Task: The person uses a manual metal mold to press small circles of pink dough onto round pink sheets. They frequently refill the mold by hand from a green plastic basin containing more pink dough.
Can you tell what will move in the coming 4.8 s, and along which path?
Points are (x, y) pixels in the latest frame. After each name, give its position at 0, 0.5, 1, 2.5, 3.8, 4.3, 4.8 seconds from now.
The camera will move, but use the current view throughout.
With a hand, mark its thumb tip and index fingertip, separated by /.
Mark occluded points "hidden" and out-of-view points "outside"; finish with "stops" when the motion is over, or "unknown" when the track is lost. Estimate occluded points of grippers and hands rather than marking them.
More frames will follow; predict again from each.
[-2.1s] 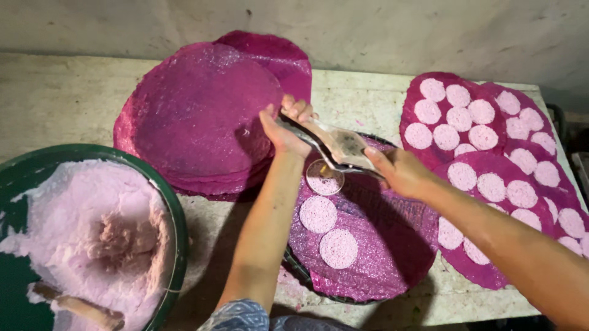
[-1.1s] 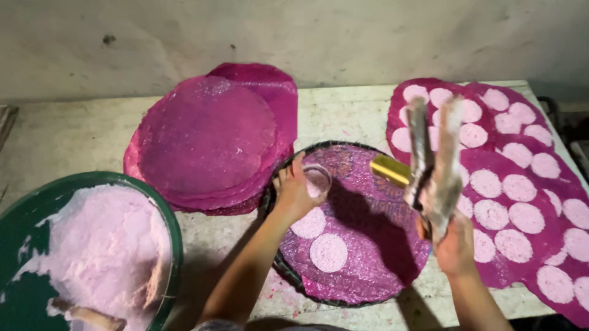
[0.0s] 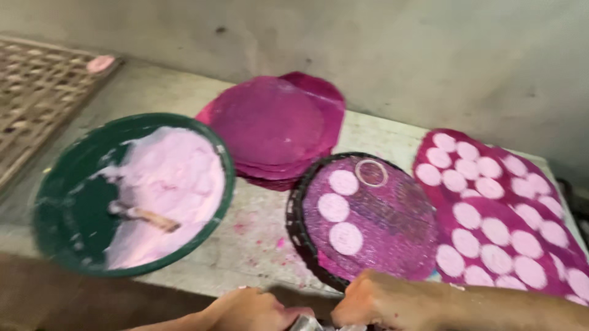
hand dough press with brass nozzle: (318, 325) (101, 229) outside (91, 157) (87, 156) (60, 165) (52, 155)
wooden-handled spatula: (143, 216) (129, 207) (117, 200) (130, 161) (136, 160) (81, 164) (117, 167)
left hand: (283, 328)/(306, 316) (73, 254)/(93, 255) (21, 170)/(11, 154) (106, 175)/(107, 144) (90, 162)/(84, 127) (69, 171)/(84, 151) (70, 161)/(72, 142)
right hand: outside/(376, 320) (199, 171)/(185, 165) (143, 204)/(145, 201) (139, 171)/(136, 164) (133, 163)/(140, 167) (90, 167)/(85, 155) (118, 173)/(110, 166)

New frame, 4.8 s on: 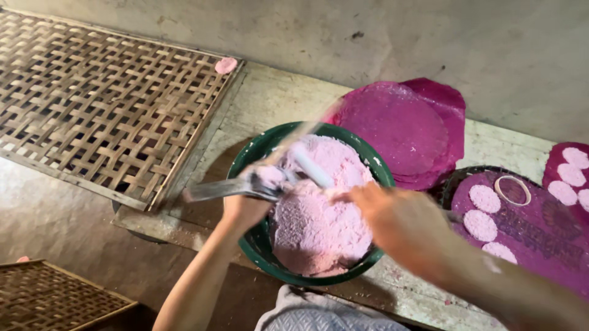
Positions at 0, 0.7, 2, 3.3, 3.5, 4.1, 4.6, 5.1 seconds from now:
hand dough press with brass nozzle: (262, 179) (254, 134) outside outside outside (556, 231) (523, 210) (521, 211)
small white ring mold: (512, 190) (512, 190) (512, 190) (472, 237) (478, 236) (471, 232) stops
wooden-handled spatula: (329, 196) (308, 228) (279, 251) stops
round black tray topped with pink sheet: (520, 234) (520, 234) (557, 262) (492, 251) stops
left hand: (282, 187)/(274, 166) (271, 167)/(269, 156) (551, 252)/(562, 236) (486, 259)/(487, 206) (498, 258)/(488, 205) (511, 177)/(539, 162) (457, 156)/(476, 154) (458, 162)/(473, 161)
right hand: (362, 211)/(347, 201) (346, 235)/(339, 193) outside outside outside/(587, 306) outside/(576, 279) (572, 232)/(549, 251) (564, 230)/(558, 262)

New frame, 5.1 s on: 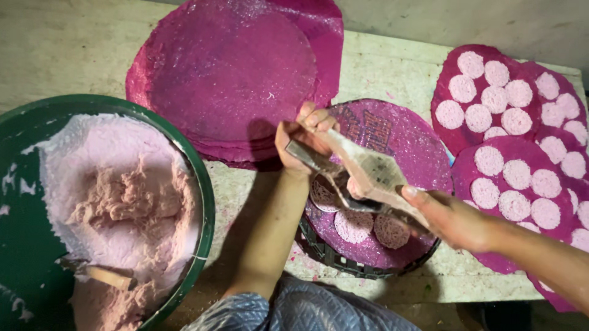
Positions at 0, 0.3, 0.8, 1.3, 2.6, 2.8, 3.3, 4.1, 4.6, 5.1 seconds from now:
hand dough press with brass nozzle: (361, 177) (352, 165) (358, 175) (352, 179) (495, 241) (491, 242) (491, 241) (379, 166) (352, 148) (344, 133)
small white ring mold: (329, 191) (329, 191) (329, 191) (329, 191) (339, 207) (341, 207) (345, 201) (341, 174) (339, 158) (339, 158)
left hand: (280, 123)/(300, 119) (273, 104)/(296, 105) (276, 116)/(298, 118) (284, 104)/(309, 108) (351, 224)/(358, 202) (350, 223)/(357, 198) (348, 228)/(349, 168) (293, 96)/(334, 97) (273, 94)/(288, 99) (276, 77)/(288, 84)
right hand: (407, 189)/(406, 219) (394, 187)/(390, 195) (398, 193)/(395, 219) (399, 203)/(378, 214) (523, 305)/(458, 246) (518, 305)/(454, 251) (515, 300)/(454, 246) (418, 174)/(402, 209) (389, 151)/(402, 189) (380, 145)/(384, 168)

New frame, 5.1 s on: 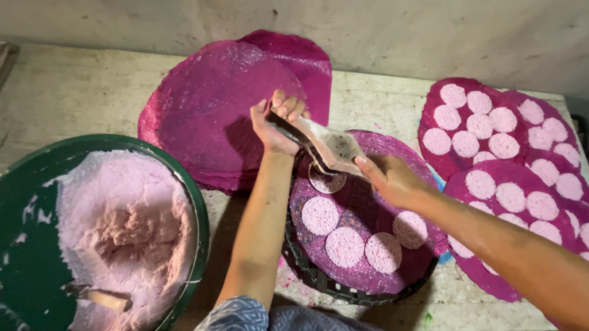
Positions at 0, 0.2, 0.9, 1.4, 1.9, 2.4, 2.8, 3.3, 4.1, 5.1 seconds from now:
hand dough press with brass nozzle: (327, 150) (329, 158) (334, 146) (429, 195) (506, 247) outside outside outside outside outside
small white ring mold: (327, 175) (327, 175) (327, 175) (334, 174) (368, 197) (355, 195) stops
wooden-handled spatula: (97, 296) (97, 296) (97, 296) (97, 296) (97, 296) (97, 296) (97, 296) (87, 278) (70, 248) (74, 278)
left hand: (264, 103)/(275, 109) (270, 108)/(281, 114) (270, 98)/(295, 100) (346, 195)/(328, 146) (370, 230)/(366, 206) (349, 317)/(346, 283) outside outside/(13, 321) outside outside
right hand: (360, 159)/(369, 181) (364, 161)/(375, 192) (371, 161)/(367, 170) (465, 239)/(420, 227) (532, 301)/(473, 266) outside/(405, 316) outside outside/(129, 317) (86, 258)/(89, 242) (101, 290)/(105, 272)

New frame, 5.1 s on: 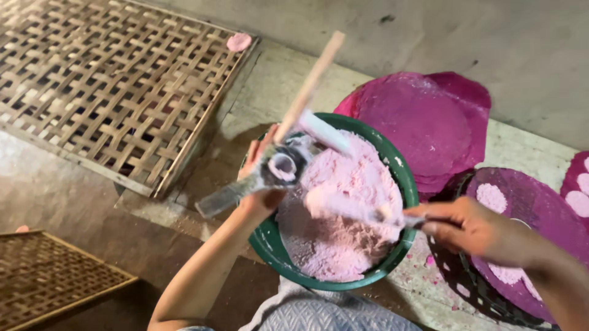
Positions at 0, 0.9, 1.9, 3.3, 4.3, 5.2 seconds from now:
hand dough press with brass nozzle: (281, 161) (300, 177) (291, 155) outside outside (586, 237)
wooden-handled spatula: (382, 215) (329, 188) (331, 189) (322, 252) stops
left hand: (300, 170)/(287, 136) (315, 193)/(316, 170) (298, 169)/(286, 136) outside (529, 176)/(543, 176) (531, 170)/(546, 176)
right hand: (418, 229)/(396, 219) (377, 212)/(364, 196) (348, 205)/(342, 185) outside outside outside

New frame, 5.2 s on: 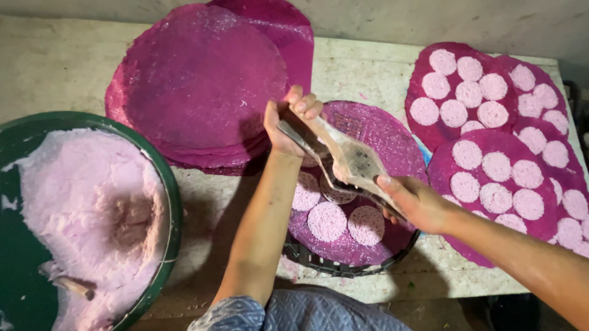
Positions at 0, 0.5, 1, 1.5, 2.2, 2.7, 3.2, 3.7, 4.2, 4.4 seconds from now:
hand dough press with brass nozzle: (345, 164) (359, 164) (377, 166) (472, 223) (495, 248) (495, 252) (505, 253) (505, 254) (424, 171) (397, 155)
small white ring mold: (338, 186) (338, 186) (338, 186) (343, 188) (351, 190) (353, 193) (369, 185) (392, 176) stops
left hand: (272, 104)/(290, 106) (293, 99)/(308, 103) (318, 125)/(328, 117) (348, 215)/(337, 153) (333, 203)/(333, 179) (349, 206)/(341, 170) (372, 209)/(359, 155) (395, 175)/(387, 132) (353, 96)/(377, 113) (332, 95)/(352, 110)
right hand: (383, 179)/(387, 211) (396, 176)/(399, 211) (424, 203)/(393, 213) (500, 281)/(454, 223) (515, 313)/(473, 248) (511, 315)/(474, 251) (519, 319)/(479, 258) (516, 309)/(470, 270) (458, 180)/(451, 219) (431, 169)/(436, 205)

